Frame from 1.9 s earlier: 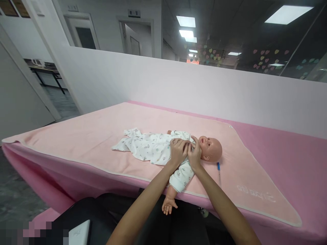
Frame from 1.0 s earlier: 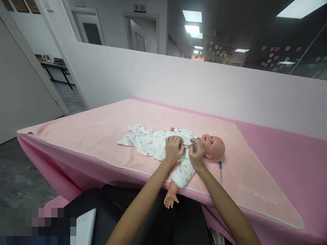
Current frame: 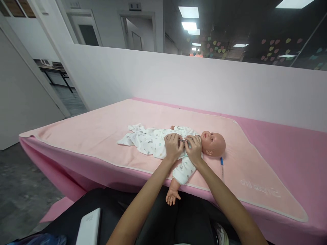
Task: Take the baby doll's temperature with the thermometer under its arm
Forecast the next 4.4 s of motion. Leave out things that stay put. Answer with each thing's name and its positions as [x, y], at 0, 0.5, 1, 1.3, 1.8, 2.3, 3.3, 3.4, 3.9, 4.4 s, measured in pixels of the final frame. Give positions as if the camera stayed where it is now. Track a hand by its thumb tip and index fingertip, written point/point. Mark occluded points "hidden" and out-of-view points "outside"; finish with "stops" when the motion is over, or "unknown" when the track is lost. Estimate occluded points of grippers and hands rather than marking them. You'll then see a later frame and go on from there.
left hand: [181, 140]/[182, 141] [181, 142]/[184, 140] [182, 140]/[184, 140] [183, 140]/[184, 140] [183, 139]/[184, 139] [182, 139]/[184, 137] [181, 139]/[181, 139] [179, 140]/[180, 140] [169, 142]/[171, 143] [171, 142]/[173, 140]

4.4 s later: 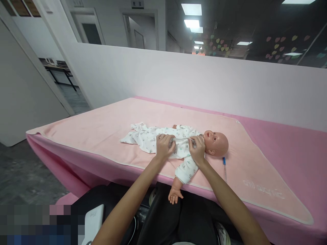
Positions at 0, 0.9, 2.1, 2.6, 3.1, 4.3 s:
left hand: [174, 140]/[175, 139] [171, 139]/[174, 138] [169, 137]/[171, 138] [169, 137]/[170, 138] [168, 137]/[169, 139] [168, 127]/[171, 126]
right hand: [190, 139]/[188, 141] [191, 140]/[189, 142] [194, 140]/[190, 138] [197, 140]/[192, 135] [198, 142]/[192, 135] [211, 153]/[206, 147]

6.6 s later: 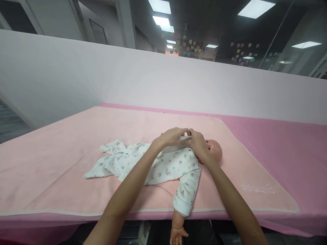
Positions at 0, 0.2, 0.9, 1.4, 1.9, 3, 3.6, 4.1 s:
left hand: [184, 142]/[188, 137] [163, 141]/[168, 138] [174, 134]/[173, 131] [174, 139]/[169, 137] [175, 140]/[168, 145] [174, 140]/[169, 142] stops
right hand: [193, 139]/[188, 138] [195, 142]/[191, 144] [207, 137]/[204, 139] [215, 137]/[206, 143] [214, 138]/[208, 141] [215, 137]/[208, 142] [220, 135]/[214, 137] [218, 138]/[214, 139]

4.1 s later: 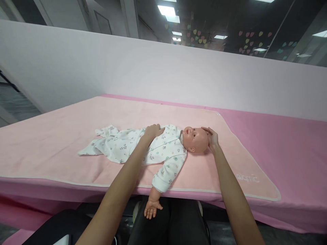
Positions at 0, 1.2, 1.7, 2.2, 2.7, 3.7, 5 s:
left hand: [164, 128]/[160, 130] [164, 128]/[160, 130] [164, 128]/[160, 130] [164, 128]/[160, 130] [163, 127]/[162, 127] [167, 123]/[167, 127] [178, 136]/[179, 138]

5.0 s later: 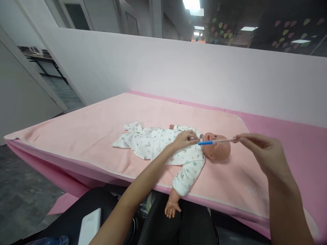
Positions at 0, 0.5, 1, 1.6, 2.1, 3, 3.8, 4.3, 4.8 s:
thermometer with blue end: [218, 142] [227, 177] [228, 180] stops
left hand: [198, 140]/[199, 142] [196, 136]/[197, 138] [194, 134]/[195, 136] [194, 141]/[198, 141] [195, 144]/[198, 141] [194, 139]/[198, 137] [174, 154]/[176, 142] [153, 139]/[158, 138] [155, 140]/[159, 138]
right hand: [239, 141]/[237, 138] [240, 180]/[237, 179] [195, 144]/[194, 139] [196, 144]/[195, 142] [197, 145]/[197, 140] [197, 147]/[195, 148] [193, 144]/[192, 142] [185, 143]/[182, 143] [185, 144]/[180, 141]

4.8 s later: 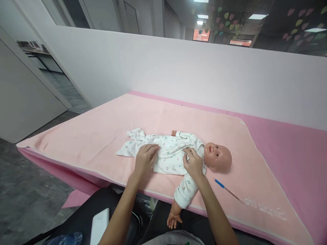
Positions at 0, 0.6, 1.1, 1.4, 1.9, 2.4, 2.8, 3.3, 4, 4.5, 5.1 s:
left hand: [158, 151]/[162, 149] [185, 155]/[187, 153] [185, 154]/[186, 153] [185, 153]/[186, 151] [182, 155]/[185, 150] [184, 153]/[185, 152] [185, 156]/[186, 154] [164, 157]/[169, 153] [158, 155]/[163, 152] [165, 158]/[169, 153] [170, 158]/[174, 151]
right hand: [187, 155]/[182, 151] [189, 155]/[185, 151] [189, 153]/[186, 150] [189, 153]/[186, 150] [188, 153]/[185, 152] [188, 153]/[185, 152] [190, 154]/[187, 151] [182, 159]/[177, 155] [174, 158]/[173, 158] [174, 162]/[172, 160] [177, 158]/[173, 158]

